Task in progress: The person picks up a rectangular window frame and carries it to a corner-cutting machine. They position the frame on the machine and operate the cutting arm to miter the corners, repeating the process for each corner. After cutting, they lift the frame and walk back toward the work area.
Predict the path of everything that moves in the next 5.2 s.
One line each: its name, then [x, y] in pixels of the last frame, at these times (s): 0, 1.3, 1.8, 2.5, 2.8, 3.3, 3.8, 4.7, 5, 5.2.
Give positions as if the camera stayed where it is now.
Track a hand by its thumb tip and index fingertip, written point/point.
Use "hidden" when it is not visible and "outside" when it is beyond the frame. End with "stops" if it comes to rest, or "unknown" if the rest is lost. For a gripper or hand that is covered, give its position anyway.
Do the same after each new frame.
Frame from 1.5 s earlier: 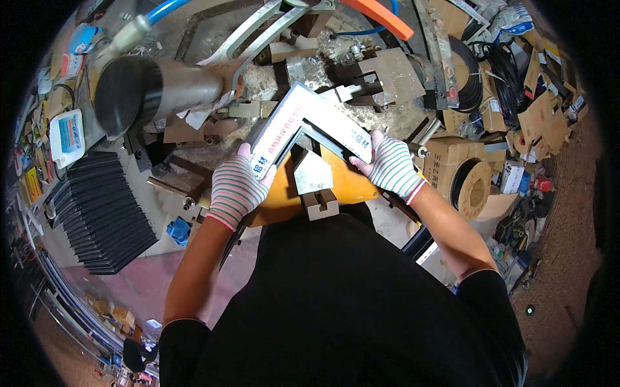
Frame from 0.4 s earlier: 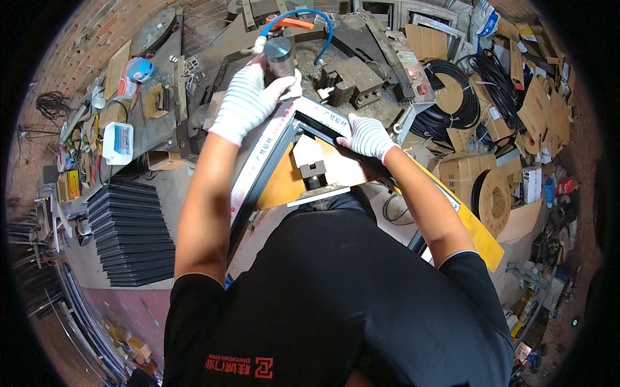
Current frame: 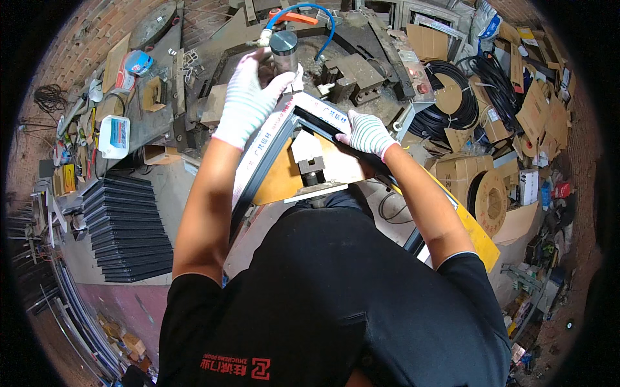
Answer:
left hand: [291, 77]/[265, 52] [270, 161]/[251, 148] [262, 160]/[249, 147] [267, 160]/[251, 147] [271, 158]/[251, 149] [277, 152]/[263, 141] [276, 155]/[264, 141] [277, 154]/[263, 140] [279, 152]/[265, 138] [282, 147]/[266, 140]
right hand: [339, 138]/[352, 123] [343, 144]/[354, 130] [338, 140]/[343, 128] [339, 143]/[345, 129] [340, 142]/[352, 128] [354, 141]/[364, 124] [356, 141]/[367, 125] [354, 141]/[365, 124] [352, 139]/[364, 124] [350, 137]/[363, 122]

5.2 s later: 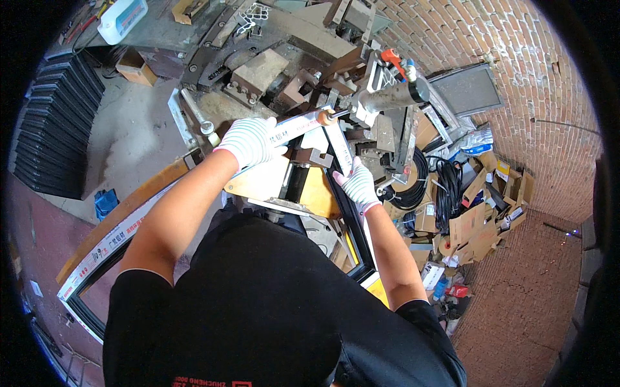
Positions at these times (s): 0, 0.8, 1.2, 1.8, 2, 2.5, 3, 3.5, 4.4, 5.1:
rectangular aluminium window frame: [312, 122] [311, 115] [217, 169] [134, 218] [126, 223] [114, 216] [228, 213] [336, 233] [350, 214] [351, 209]
swing arm with pneumatic cylinder: [378, 98] [336, 72] [329, 46] stops
left hand: [281, 149]/[267, 131] [332, 72]/[314, 47] [98, 204]/[86, 203] [114, 339]/[118, 352] [113, 336]/[116, 346] [89, 330]/[91, 339] [53, 261]/[54, 267] [138, 196]/[107, 190] [219, 158]/[184, 141] [221, 167]/[196, 141]
right hand: [333, 174]/[350, 169] [323, 166]/[337, 166] [327, 167]/[340, 160] [344, 154]/[359, 146] [349, 150]/[367, 152] [418, 184]/[429, 181] [402, 307]/[400, 305] [380, 338]/[371, 341] [376, 334]/[369, 336] [378, 335]/[366, 331]

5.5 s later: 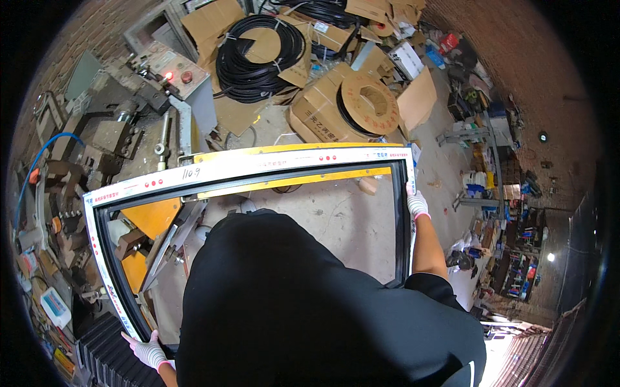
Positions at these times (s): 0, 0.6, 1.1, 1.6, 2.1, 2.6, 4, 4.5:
rectangular aluminium window frame: [247, 168] [251, 170] [182, 177] [118, 194] [106, 195] [109, 195] [113, 199] [114, 199]
left hand: [155, 339]/[120, 333] [154, 339]/[120, 333] [159, 333]/[123, 331] [150, 320]/[117, 318] [121, 256]/[111, 260] [123, 255]/[115, 264] [121, 240]/[113, 252] [123, 239]/[113, 251]
right hand: [408, 182]/[415, 193] [408, 186]/[414, 197] [409, 172]/[420, 179] [172, 185]/[158, 162] [146, 197]/[154, 173] [155, 196]/[151, 183] [152, 202]/[150, 191] [154, 202]/[149, 193]

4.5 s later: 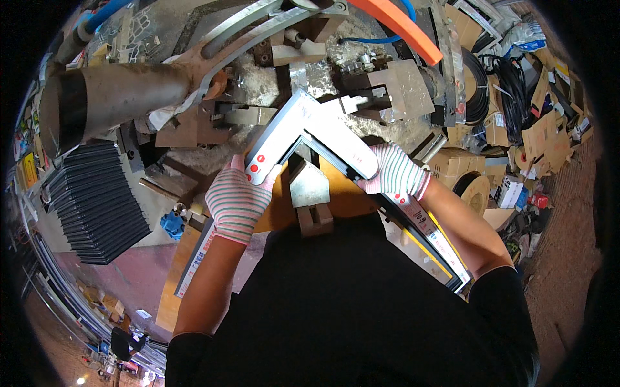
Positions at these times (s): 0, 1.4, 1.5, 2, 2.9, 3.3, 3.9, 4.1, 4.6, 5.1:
swing arm with pneumatic cylinder: [179, 82] [326, 93] [328, 97] [341, 137] stops
left hand: [278, 172]/[236, 158] [358, 130]/[335, 102] [360, 129]/[335, 98] [261, 178]/[233, 145] [258, 173]/[231, 159] [253, 173]/[228, 165] [242, 161]/[224, 159] [249, 169]/[227, 164] stops
right hand: [360, 185]/[353, 161] [351, 164]/[351, 141] [350, 164]/[351, 141] [353, 169]/[358, 148] [355, 176]/[353, 153] [351, 177]/[349, 154] [350, 174]/[347, 153] [350, 175]/[345, 152] [347, 176]/[348, 152] [350, 176]/[353, 159]

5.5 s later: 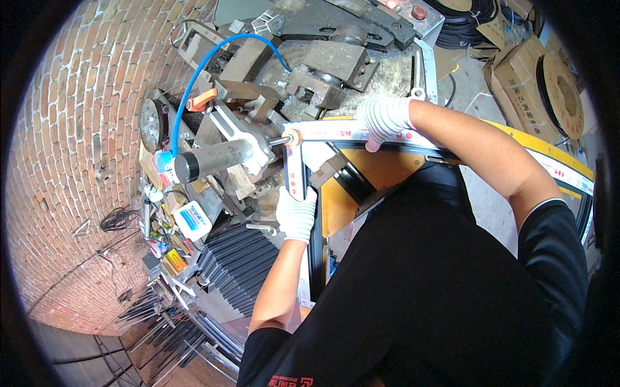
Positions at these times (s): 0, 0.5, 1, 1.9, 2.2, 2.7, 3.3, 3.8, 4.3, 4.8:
rectangular aluminium window frame: [310, 133] [311, 132] [313, 131] [318, 125] [300, 132] [306, 216] [310, 247] [305, 241] [294, 215] [320, 139]
swing arm with pneumatic cylinder: [234, 150] [234, 150] [234, 150] [238, 146] [225, 160] [201, 174] stops
left hand: [310, 188]/[296, 192] [310, 188]/[296, 192] [312, 186]/[297, 191] [267, 161]/[239, 162] [227, 165]/[212, 170] [272, 301]/[264, 306] [432, 312]/[440, 311] [429, 306]/[439, 302] [418, 323]/[429, 321] [367, 332]/[373, 327]
right hand: [372, 149]/[370, 133] [373, 148]/[368, 133] [373, 149]/[369, 133] [369, 139]/[356, 102] [368, 140]/[355, 104] [367, 137]/[352, 114] [362, 107]/[367, 100] [409, 110]/[429, 104] [465, 115]/[481, 121] [548, 159]/[534, 161]

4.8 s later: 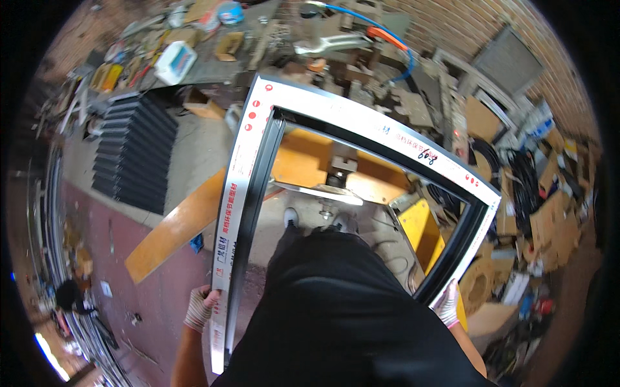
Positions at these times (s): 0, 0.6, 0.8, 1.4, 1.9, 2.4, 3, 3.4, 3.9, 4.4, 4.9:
rectangular aluminium window frame: [358, 126] [389, 145] [385, 143] [376, 139] [375, 137] [382, 150] [323, 133] [322, 136] [350, 115] [353, 110] [350, 116]
left hand: [217, 293]/[220, 295] [213, 208]/[200, 220] [216, 194]/[201, 206] [222, 189]/[210, 200] [225, 188]/[214, 196] [202, 230]/[187, 193] [193, 242]/[178, 206] [194, 243]/[180, 205] [197, 237]/[181, 203] [283, 173]/[279, 141] [334, 137]/[319, 123]
right hand: [456, 278]/[441, 276] [400, 319]/[383, 322] [392, 312]/[377, 314] [392, 311]/[372, 325] [393, 309]/[371, 324] [388, 310]/[369, 320] [398, 312]/[385, 312] [398, 312]/[384, 313] [397, 310]/[384, 311] [407, 235]/[428, 222] [357, 142]/[377, 137]

